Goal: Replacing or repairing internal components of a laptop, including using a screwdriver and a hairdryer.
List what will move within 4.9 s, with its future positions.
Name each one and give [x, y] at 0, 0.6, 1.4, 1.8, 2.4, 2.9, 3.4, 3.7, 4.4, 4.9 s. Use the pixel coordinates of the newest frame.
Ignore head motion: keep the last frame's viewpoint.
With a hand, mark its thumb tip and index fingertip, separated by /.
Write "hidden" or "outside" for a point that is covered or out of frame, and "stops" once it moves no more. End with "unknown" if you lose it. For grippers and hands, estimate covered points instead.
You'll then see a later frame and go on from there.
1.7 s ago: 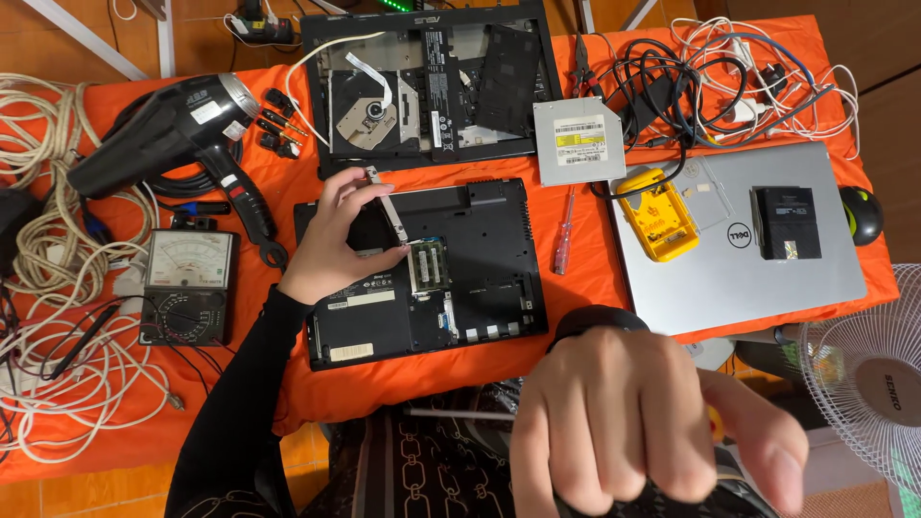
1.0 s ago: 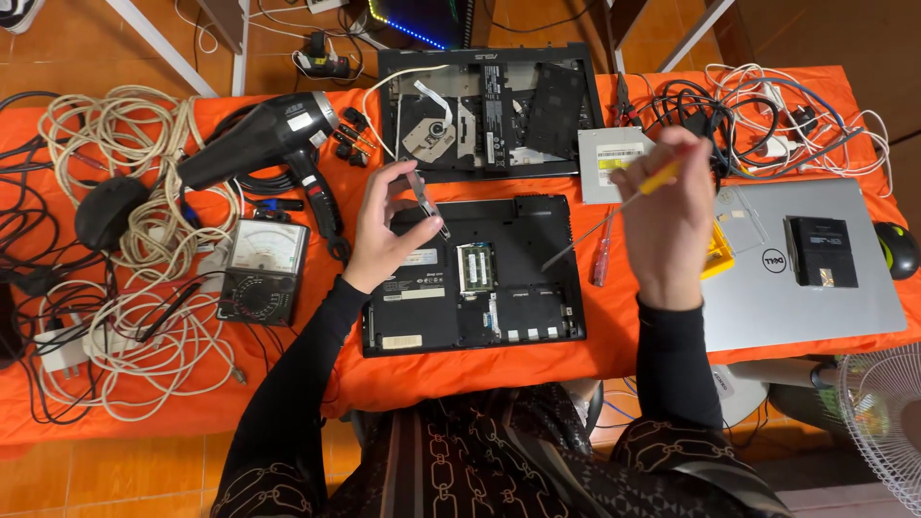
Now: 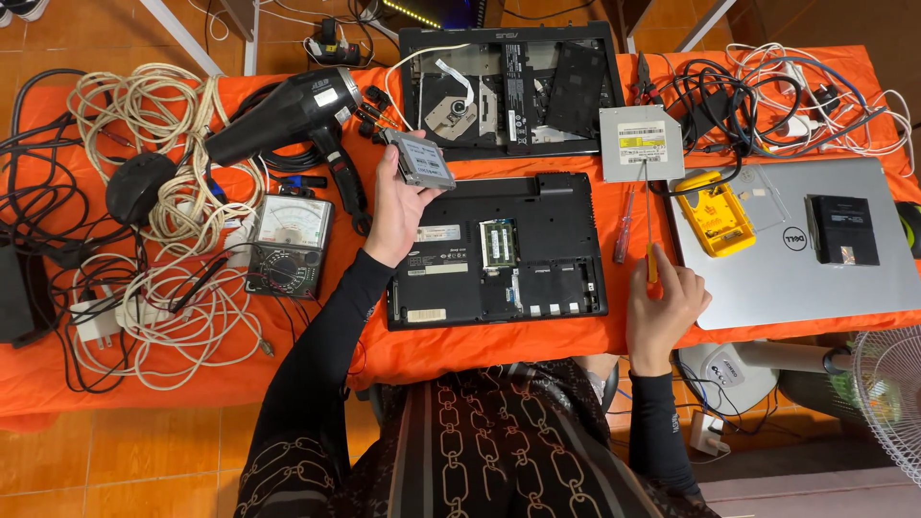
silver SSD in metal caddy: [420, 160] [421, 160] [435, 165] [459, 185] [467, 171] [451, 186] [470, 202] stops
yellow-handled screwdriver: [649, 242] [645, 248] [645, 233] [644, 224] stops
left hand: [388, 151]/[421, 134] [385, 150]/[423, 133] [403, 153]/[439, 139] [427, 167]/[455, 161] [458, 214]/[455, 158] [451, 202]/[459, 171] [469, 213]/[468, 174] [475, 216]/[460, 147] [479, 226]/[467, 155] [478, 226]/[464, 158]
right hand: [642, 264]/[655, 246] [639, 277]/[651, 263] [602, 225]/[621, 193] [463, 235]/[462, 142] [472, 217]/[479, 144] [466, 245]/[473, 145] [466, 251]/[474, 152] stops

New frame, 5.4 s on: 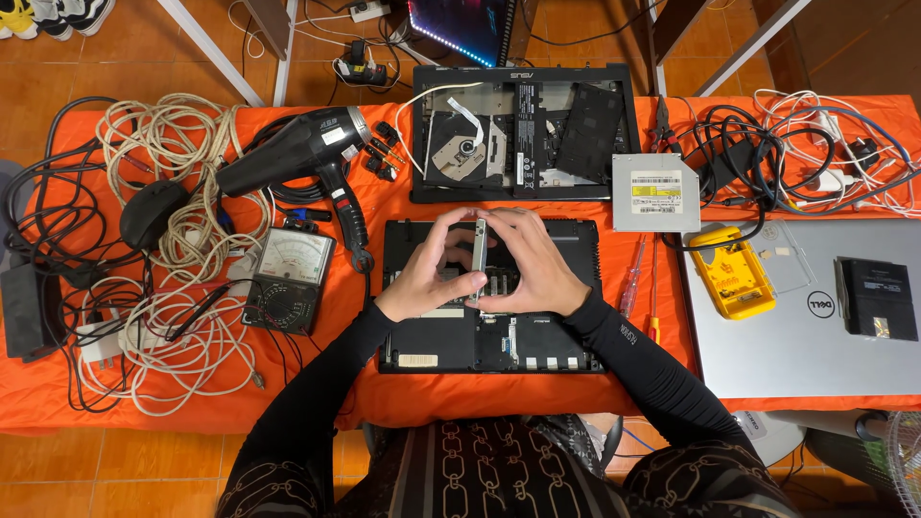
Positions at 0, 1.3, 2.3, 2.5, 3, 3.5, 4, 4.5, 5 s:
silver SSD in metal caddy: [478, 258] [479, 257] [477, 257] [476, 257] [459, 230] [449, 213] [395, 189] [385, 193] [372, 191]
long black laptop battery: [527, 135] [527, 135] [527, 135] [527, 135] [527, 135] [527, 135] [527, 135] [529, 144] [550, 150]
left hand: [481, 279]/[473, 209] [479, 277]/[471, 215] [479, 276]/[472, 212] [478, 275]/[471, 211] [471, 256]/[445, 190] [470, 250]/[415, 179] [423, 215]/[370, 168] [413, 213]/[357, 171] [398, 203]/[344, 170]
right hand: [475, 303]/[485, 213] [475, 302]/[485, 214] [473, 304]/[485, 207] [473, 304]/[484, 206] [471, 282]/[483, 201] [479, 255]/[483, 198] [510, 213]/[504, 198] [520, 157]/[554, 148] [552, 145]/[555, 142]

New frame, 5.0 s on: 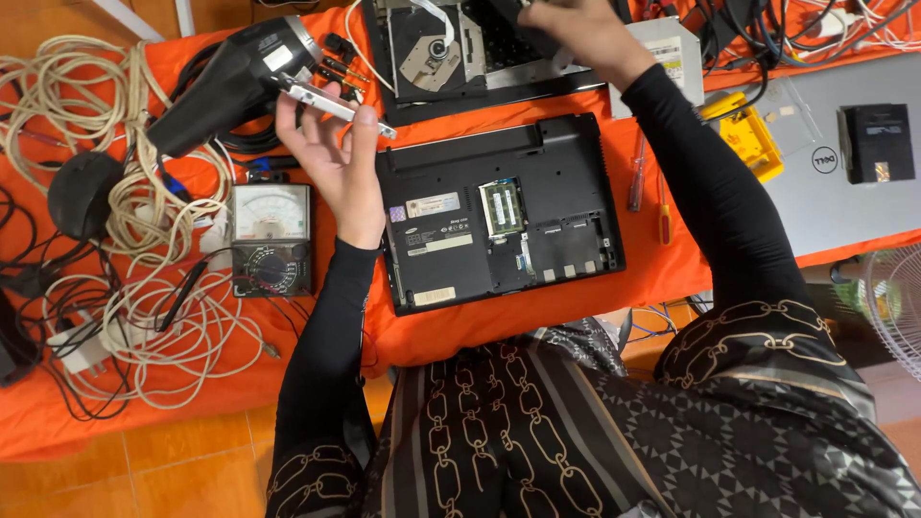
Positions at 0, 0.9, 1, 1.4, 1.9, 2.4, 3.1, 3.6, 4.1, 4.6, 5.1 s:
silver SSD in metal caddy: [335, 107] [342, 114] [344, 110] [348, 106] [380, 116] [409, 122] [396, 120] [402, 129] [420, 150] stops
long black laptop battery: [530, 26] [478, 16] [472, 13] outside stops
small black SATA connector cable: hidden hidden hidden hidden hidden hidden outside [456, 30] [436, 55] [430, 77] [423, 90]
left hand: [369, 117]/[295, 86] [368, 120]/[307, 91] [369, 119]/[309, 89] [375, 121]/[320, 88] [396, 128]/[354, 79] [433, 148]/[386, 76] [431, 151]/[357, 73] [437, 156]/[364, 86] [383, 154]/[452, 127] [375, 153]/[455, 140] [373, 149]/[452, 136]
right hand: [532, 20]/[533, 17] [458, 62]/[491, 43] [449, 64]/[485, 43] [574, 50]/[570, 41] [600, 56]/[600, 56] outside outside [468, 23]/outside [452, 54]/[434, 7] [449, 72]/[426, 33] [443, 86]/[418, 48]

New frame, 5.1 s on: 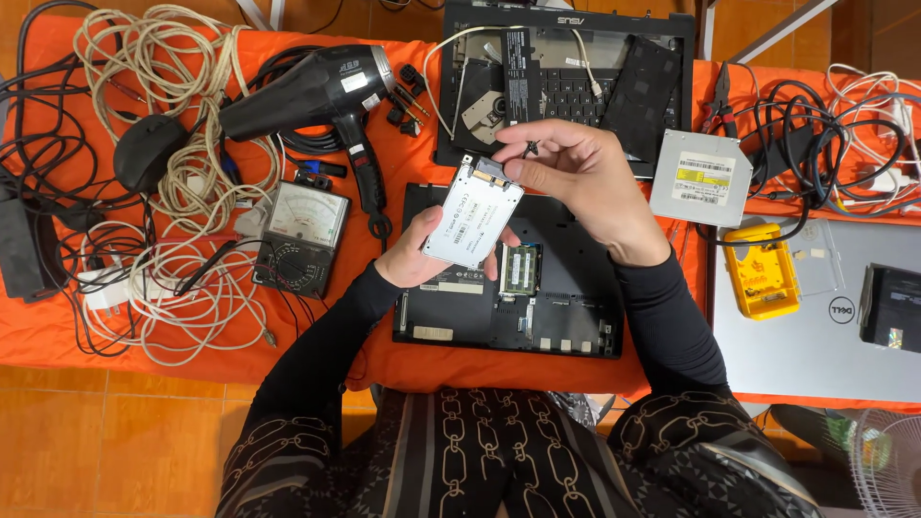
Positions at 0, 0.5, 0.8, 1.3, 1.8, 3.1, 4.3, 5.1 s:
silver SSD in metal caddy: [472, 214] [474, 214] [475, 211] [475, 209] [475, 208] [474, 205] [330, 125] [279, 138]
left hand: [432, 202]/[505, 206] [437, 199]/[507, 205] [434, 195]/[509, 201] [436, 188]/[507, 194] [433, 188]/[505, 197] [442, 189]/[480, 134] [341, 125]/[289, 76] [317, 154]/[210, 112]
right hand: [512, 170]/[500, 133] [510, 170]/[500, 135] [512, 171]/[499, 142] [517, 178]/[496, 151] [522, 181]/[497, 154] [504, 171]/[486, 148] [453, 167]/[455, 113] [359, 121]/[380, 123]

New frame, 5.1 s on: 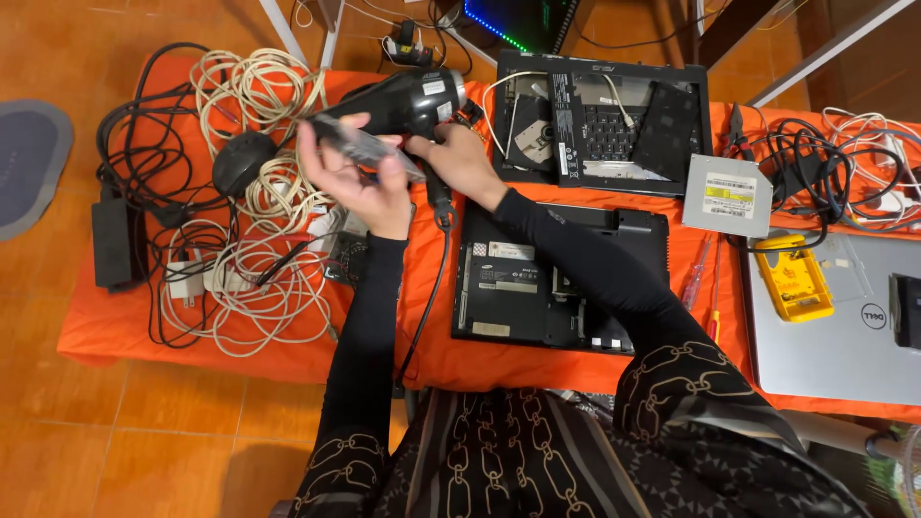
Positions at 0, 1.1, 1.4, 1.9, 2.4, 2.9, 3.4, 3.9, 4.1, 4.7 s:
silver SSD in metal caddy: [366, 148] [473, 160] [477, 161] [480, 164] [479, 166] [482, 162] [483, 165] [493, 178] [499, 178] [489, 164]
black hair dryer: [397, 105] [676, 156] [673, 158] [667, 161] [653, 165] [649, 169] [646, 172] [652, 172] [657, 172] [665, 173]
left hand: [399, 160]/[308, 127] [465, 156]/[453, 115] [468, 159]/[454, 118] [472, 159]/[456, 116] [472, 161]/[456, 118] [469, 159]/[456, 118] [493, 171]/[459, 121] [501, 179]/[478, 132] [506, 183]/[486, 136] [511, 184]/[488, 137]
right hand: [414, 143]/[428, 147] [633, 215]/[632, 207] [628, 222]/[627, 212] [622, 226]/[619, 216] [617, 229]/[612, 221] [616, 231]/[611, 220] [617, 235]/[611, 227] [620, 232]/[614, 226] stops

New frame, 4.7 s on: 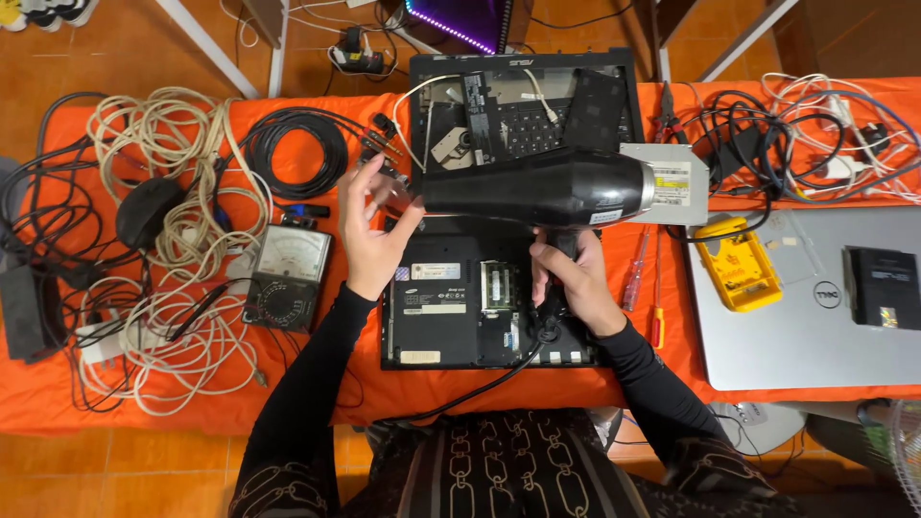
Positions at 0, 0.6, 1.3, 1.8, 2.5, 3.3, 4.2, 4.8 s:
silver SSD in metal caddy: [389, 187] [354, 182] [364, 177] [371, 180] [374, 183] [378, 184] stops
left hand: [419, 204]/[380, 160] [372, 185]/[313, 159] [333, 175]/[349, 144] [331, 175]/[360, 148] [339, 175]/[363, 146] [345, 176]/[368, 150] [360, 184]/[368, 142] [354, 182]/[368, 143]

